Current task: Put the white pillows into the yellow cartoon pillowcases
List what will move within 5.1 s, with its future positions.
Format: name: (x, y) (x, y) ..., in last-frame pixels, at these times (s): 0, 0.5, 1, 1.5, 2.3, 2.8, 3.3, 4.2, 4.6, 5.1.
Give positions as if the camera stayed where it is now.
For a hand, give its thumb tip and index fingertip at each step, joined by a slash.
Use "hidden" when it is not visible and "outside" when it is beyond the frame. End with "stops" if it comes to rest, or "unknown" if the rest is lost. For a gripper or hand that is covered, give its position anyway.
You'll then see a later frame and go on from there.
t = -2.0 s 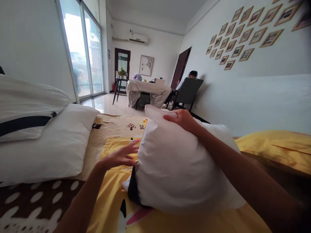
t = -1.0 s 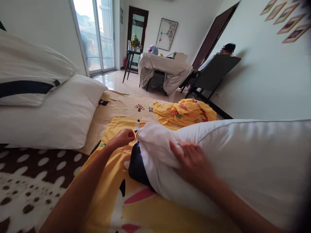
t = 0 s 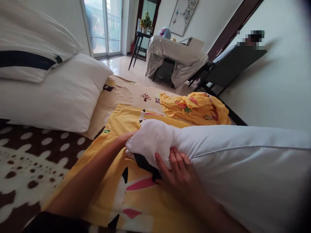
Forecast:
white pillow with dark trim: (231, 170) (234, 165) (241, 159) (247, 156) (263, 170) (283, 173) (303, 176) (238, 159) (218, 152) (213, 148)
yellow cartoon rabbit pillowcase: (141, 181) (141, 181) (141, 181) (141, 181) (141, 181) (157, 161) (157, 165) (151, 165) (147, 166) (145, 171)
right hand: (157, 176)/(157, 154) (172, 157)/(161, 140) (180, 143)/(175, 122) (181, 149)/(178, 134) (189, 137)/(200, 116) unknown

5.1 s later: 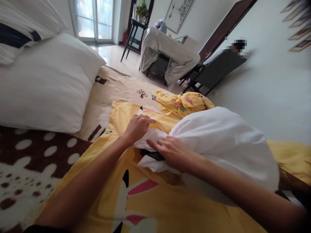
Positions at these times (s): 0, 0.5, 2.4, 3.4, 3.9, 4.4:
white pillow with dark trim: (216, 149) (214, 142) (269, 176) (259, 187) (249, 179) (241, 173)
yellow cartoon rabbit pillowcase: (148, 173) (152, 172) (179, 202) (145, 175) (154, 181) (164, 188)
left hand: (148, 122)/(156, 121) (153, 135)/(153, 137) (170, 164)/(167, 169) (165, 111)/(165, 111) unknown
right hand: (161, 150)/(148, 141) (152, 129)/(149, 129) (191, 196)/(178, 186) (182, 155)/(174, 131) unknown

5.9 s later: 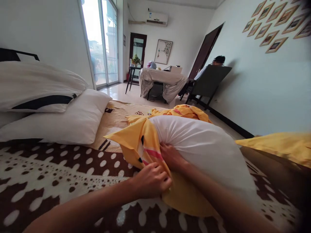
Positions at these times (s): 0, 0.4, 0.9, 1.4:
white pillow with dark trim: (199, 152) (199, 155) (201, 149) (186, 144)
yellow cartoon rabbit pillowcase: (153, 162) (149, 165) (155, 143) (144, 155)
left hand: (169, 183)/(166, 182) (122, 143)/(120, 154) unknown
right hand: (159, 153)/(156, 152) (153, 162)/(146, 155) (169, 156)/(165, 152) (164, 169)/(161, 153)

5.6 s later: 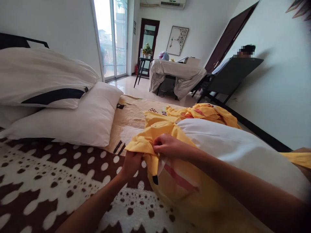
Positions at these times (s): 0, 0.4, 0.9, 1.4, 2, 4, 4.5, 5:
yellow cartoon rabbit pillowcase: (175, 172) (176, 171) (177, 174) (177, 175) (177, 173) (178, 166) (176, 174) (175, 174)
left hand: (146, 148)/(146, 149) (145, 145)/(145, 143) (156, 155)/(154, 143) (154, 153)/(155, 149) (153, 159)/(155, 157) unknown
right hand: (155, 150)/(158, 153) (154, 145)/(160, 149) (157, 150)/(161, 154) (159, 157)/(167, 163) (156, 156)/(162, 161) (159, 198)/(163, 202) (144, 153)/(149, 157) (147, 148)/(153, 150)

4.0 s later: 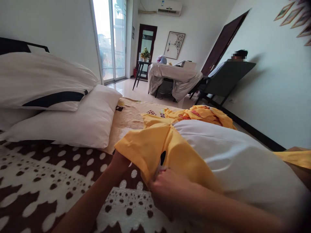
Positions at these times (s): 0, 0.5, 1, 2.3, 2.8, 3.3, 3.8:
yellow cartoon rabbit pillowcase: (175, 165) (173, 172) (172, 172) (174, 163) (170, 170) (166, 162) (167, 164)
right hand: (157, 196)/(161, 200) (142, 153)/(148, 157) (145, 148)/(151, 150) (145, 175)/(145, 178) (148, 133)/(137, 132) (143, 125)/(146, 127) (141, 127)/(139, 129)

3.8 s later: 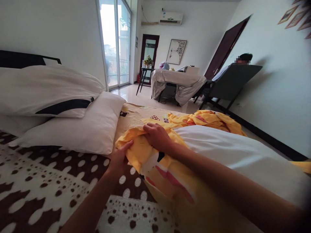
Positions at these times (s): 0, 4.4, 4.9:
white pillow with dark trim: (224, 161) (232, 174) (237, 182)
yellow cartoon rabbit pillowcase: (173, 173) (187, 181) (172, 190)
left hand: (134, 142)/(135, 140) (146, 135)/(148, 131) (148, 176)/(149, 170)
right hand: (144, 134)/(143, 135) (207, 209)/(199, 204) (200, 227)/(180, 201)

